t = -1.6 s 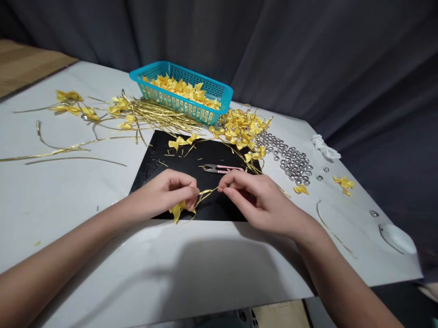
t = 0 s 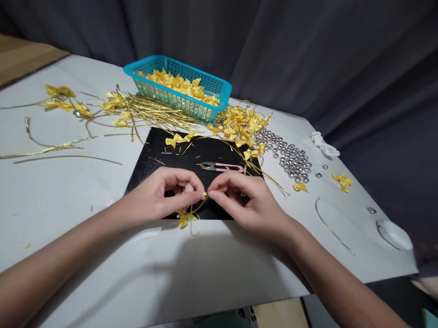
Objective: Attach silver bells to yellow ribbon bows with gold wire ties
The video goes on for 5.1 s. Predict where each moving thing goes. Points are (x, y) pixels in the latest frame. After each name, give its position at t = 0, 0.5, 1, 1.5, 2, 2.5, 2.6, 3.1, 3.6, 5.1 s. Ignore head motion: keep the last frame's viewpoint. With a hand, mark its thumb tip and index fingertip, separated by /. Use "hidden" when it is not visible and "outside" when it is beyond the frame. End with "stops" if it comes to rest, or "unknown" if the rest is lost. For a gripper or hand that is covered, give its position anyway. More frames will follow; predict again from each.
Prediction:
yellow ribbon bow with gold wire tie and bell: (185, 217) (180, 219) (180, 216) (178, 215) (179, 218) (179, 215) (180, 216) (176, 220) (194, 211) (204, 174)
left hand: (206, 193)/(201, 203) (203, 191)/(194, 202) (203, 189)/(193, 199) (203, 189)/(193, 198) (205, 191)/(194, 199) (202, 187)/(192, 196) (202, 187)/(192, 196) (205, 192)/(195, 201) (202, 179)/(197, 190) (196, 166)/(193, 178)
right hand: (210, 194)/(208, 195) (203, 193)/(203, 195) (206, 194)/(200, 192) (209, 193)/(202, 195) (208, 193)/(201, 193) (210, 190)/(203, 192) (209, 190)/(202, 191) (212, 195)/(204, 197) (216, 188)/(207, 186) (219, 179)/(218, 186)

